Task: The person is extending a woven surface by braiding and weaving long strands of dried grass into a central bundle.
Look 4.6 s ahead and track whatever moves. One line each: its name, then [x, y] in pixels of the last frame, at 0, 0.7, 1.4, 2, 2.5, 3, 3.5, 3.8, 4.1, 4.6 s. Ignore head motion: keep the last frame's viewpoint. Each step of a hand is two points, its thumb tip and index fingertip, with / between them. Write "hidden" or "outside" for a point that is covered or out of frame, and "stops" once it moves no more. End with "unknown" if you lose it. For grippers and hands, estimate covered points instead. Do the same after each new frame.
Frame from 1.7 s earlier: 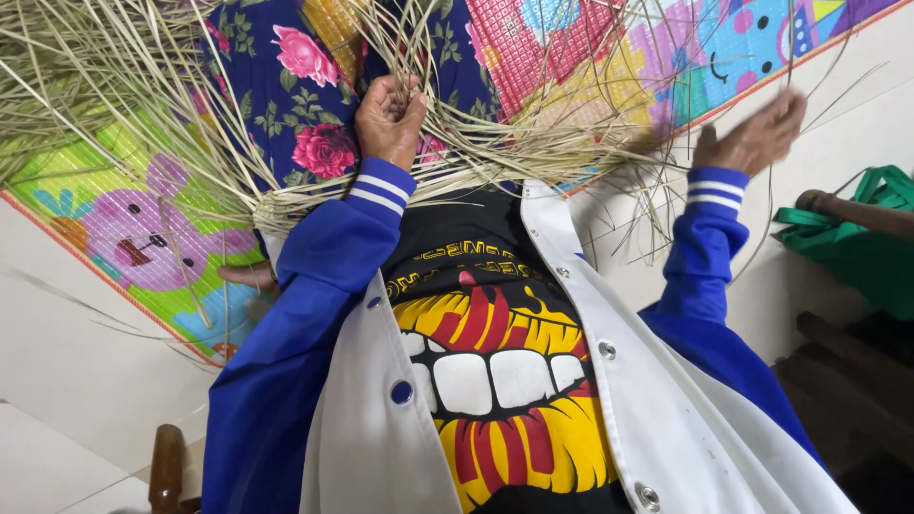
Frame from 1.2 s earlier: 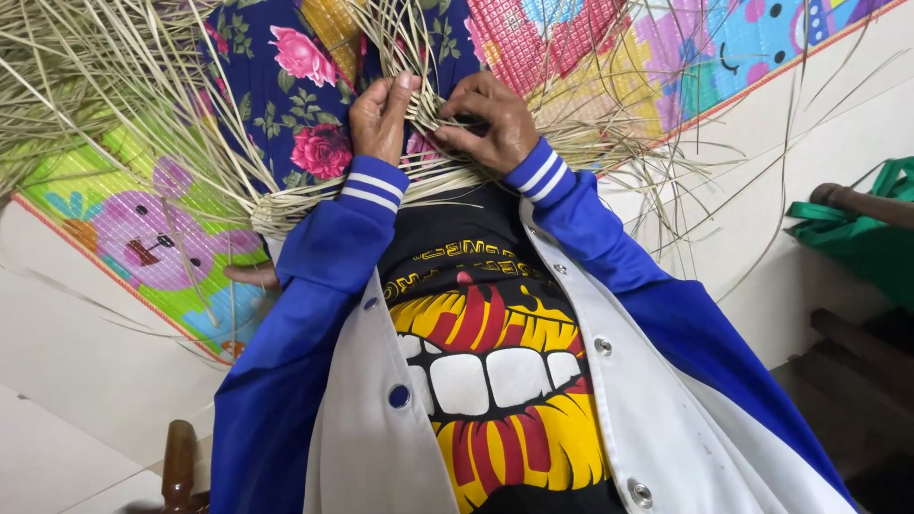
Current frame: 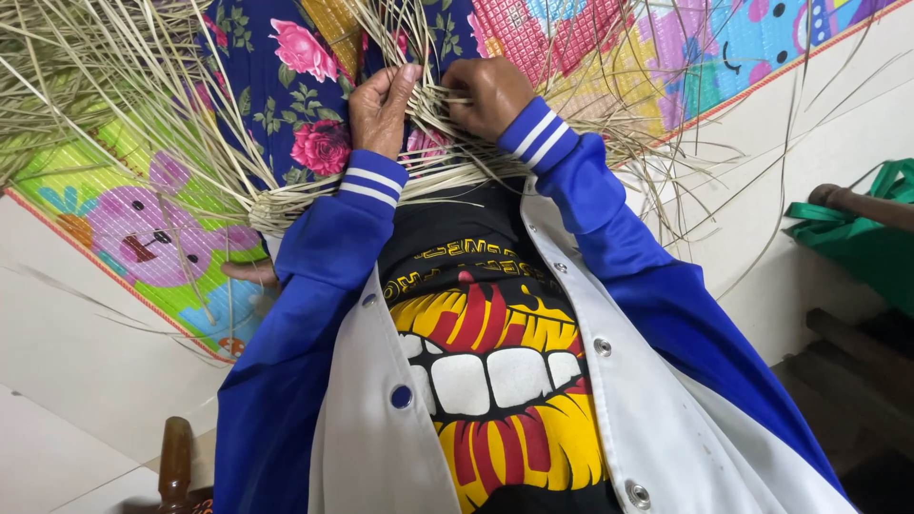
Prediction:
left hand: [412, 73]/[418, 69] [414, 84]/[418, 84] [411, 84]/[416, 96] [410, 85]/[412, 92] [412, 86]/[411, 83] [411, 83]/[412, 79] stops
right hand: [459, 98]/[452, 91] [451, 98]/[443, 91] [453, 86]/[443, 82] [463, 64]/[447, 69] [455, 85]/[452, 64] [437, 115]/[443, 90] [428, 126]/[444, 101] [428, 135]/[431, 121] [426, 145]/[426, 113] [426, 149]/[423, 120]

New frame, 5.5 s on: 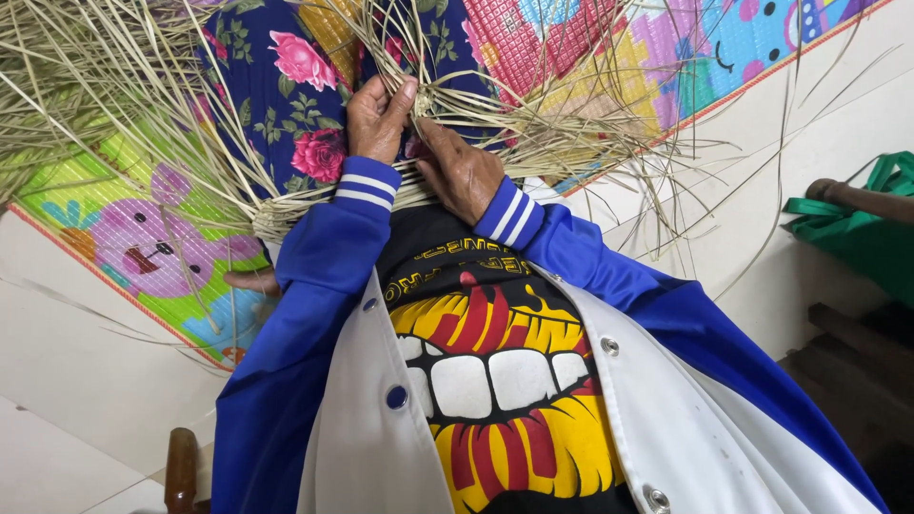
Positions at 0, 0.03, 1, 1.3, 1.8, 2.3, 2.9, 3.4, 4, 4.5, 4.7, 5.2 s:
right hand: [425, 165]/[424, 117] [424, 166]/[423, 119] [428, 162]/[430, 109] [426, 161]/[426, 107] [425, 161]/[427, 104] [423, 167]/[422, 106] [426, 153]/[426, 107] [435, 148]/[429, 102] [429, 155]/[427, 100] stops

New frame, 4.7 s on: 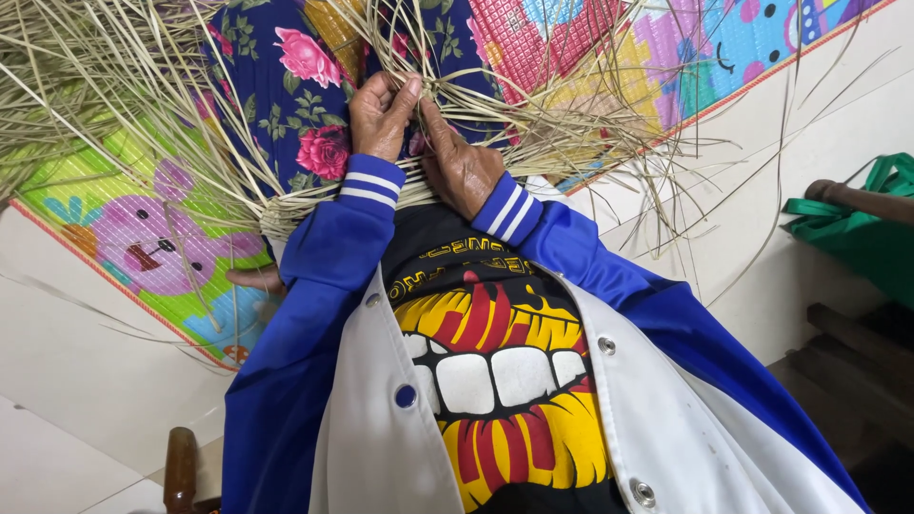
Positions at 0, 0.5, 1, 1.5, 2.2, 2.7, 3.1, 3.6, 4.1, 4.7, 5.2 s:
right hand: [430, 157]/[430, 96] [432, 159]/[426, 101] [433, 164]/[429, 109] [441, 158]/[446, 102] [446, 145]/[455, 96] [444, 87]/[448, 46] [450, 89]/[440, 74] [459, 88]/[432, 62] [458, 94]/[422, 77] [454, 95]/[433, 75] [453, 97]/[430, 69]

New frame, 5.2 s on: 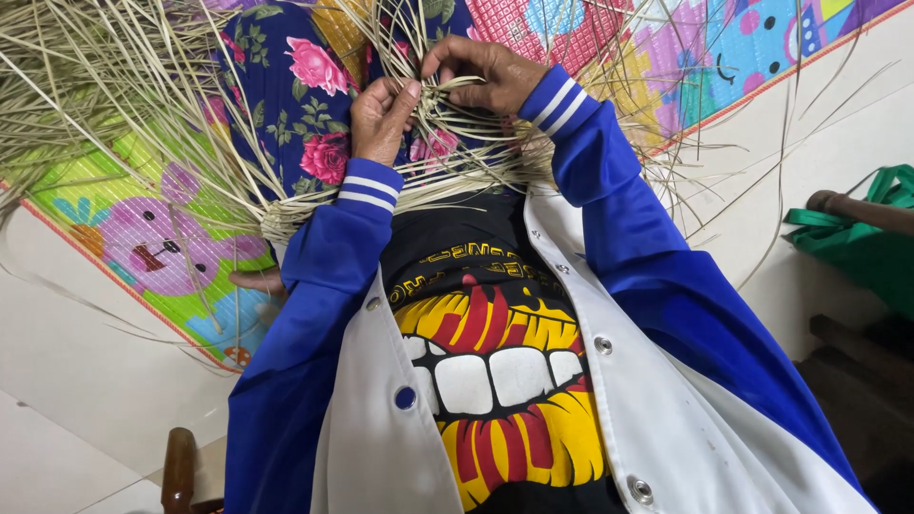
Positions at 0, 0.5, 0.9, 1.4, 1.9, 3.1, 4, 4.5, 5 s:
left hand: [416, 90]/[412, 94] [414, 90]/[414, 89] [412, 90]/[412, 88] [411, 89]/[411, 84] [406, 87]/[407, 82] [406, 86]/[408, 81] [407, 84]/[410, 85] [402, 80]/[409, 82] [389, 92]/[408, 88]
right hand: [450, 102]/[427, 74] [456, 95]/[429, 57] [457, 99]/[442, 79] [455, 106]/[429, 75] [440, 94]/[421, 69] [430, 100]/[421, 64] [423, 96]/[422, 63] [456, 101]/[435, 58] [437, 106]/[447, 108]

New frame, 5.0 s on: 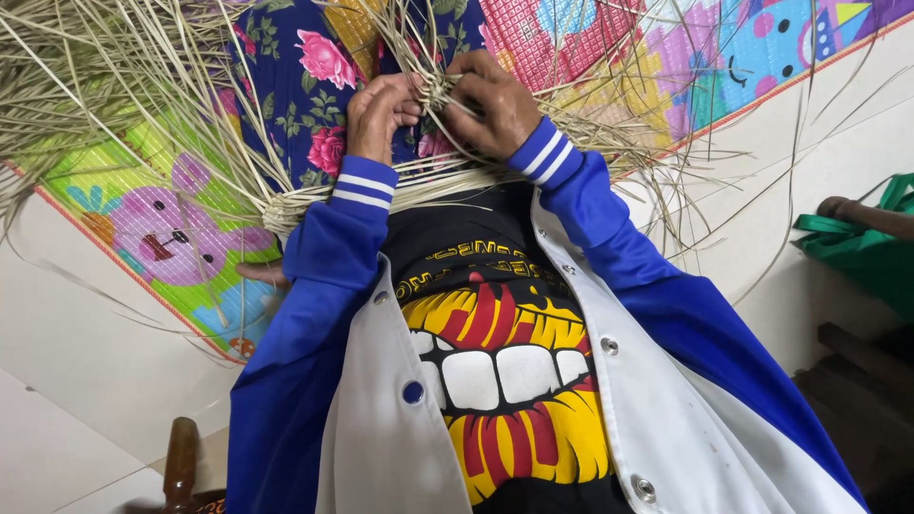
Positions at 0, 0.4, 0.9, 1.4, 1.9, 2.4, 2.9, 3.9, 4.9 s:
left hand: [400, 90]/[418, 87] [423, 110]/[422, 97] [421, 99]/[416, 93] [417, 99]/[414, 88] [423, 94]/[414, 92] [420, 91]/[412, 83] [419, 92]/[412, 79] [415, 87]/[415, 76] [416, 84]/[415, 83]
right hand: [447, 106]/[457, 107] [452, 89]/[461, 93] [448, 77]/[460, 76] [435, 122]/[443, 78] [445, 57]/[442, 45] [458, 77]/[445, 46] [440, 102]/[440, 54] [441, 80]/[440, 55] [443, 72]/[438, 50]

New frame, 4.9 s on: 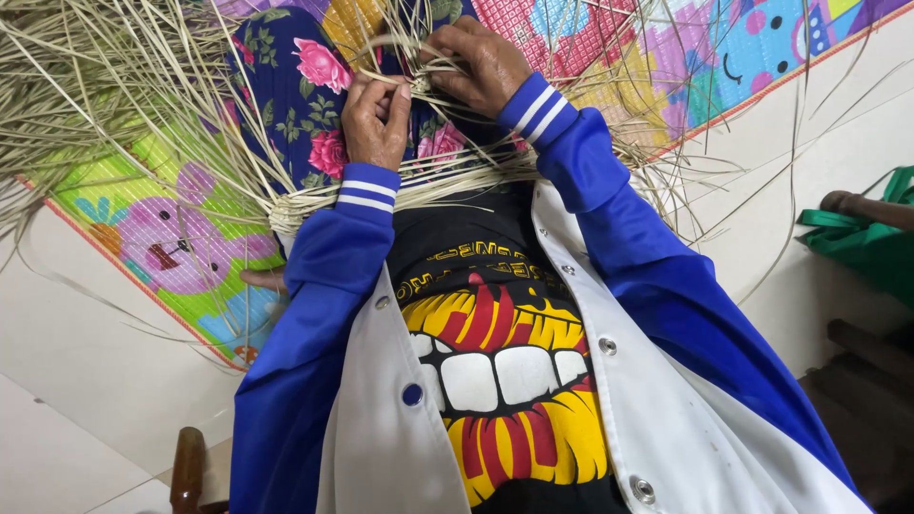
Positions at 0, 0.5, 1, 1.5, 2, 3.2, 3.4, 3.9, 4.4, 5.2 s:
left hand: [408, 90]/[407, 89] [402, 84]/[377, 70] [390, 75]/[390, 86] [419, 104]/[416, 95] [421, 100]/[414, 89] [420, 96]/[413, 89] [419, 93]/[411, 85] [423, 99]/[414, 83] [430, 107]/[421, 86] [425, 98]/[420, 85]
right hand: [434, 76]/[428, 56] [438, 81]/[434, 67] [443, 85]/[418, 52] [420, 99]/[413, 61] [430, 98]/[441, 97] [420, 91]/[417, 70] [437, 100]/[438, 89] [437, 90]/[439, 82] [426, 112]/[433, 106] [443, 116]/[444, 105]

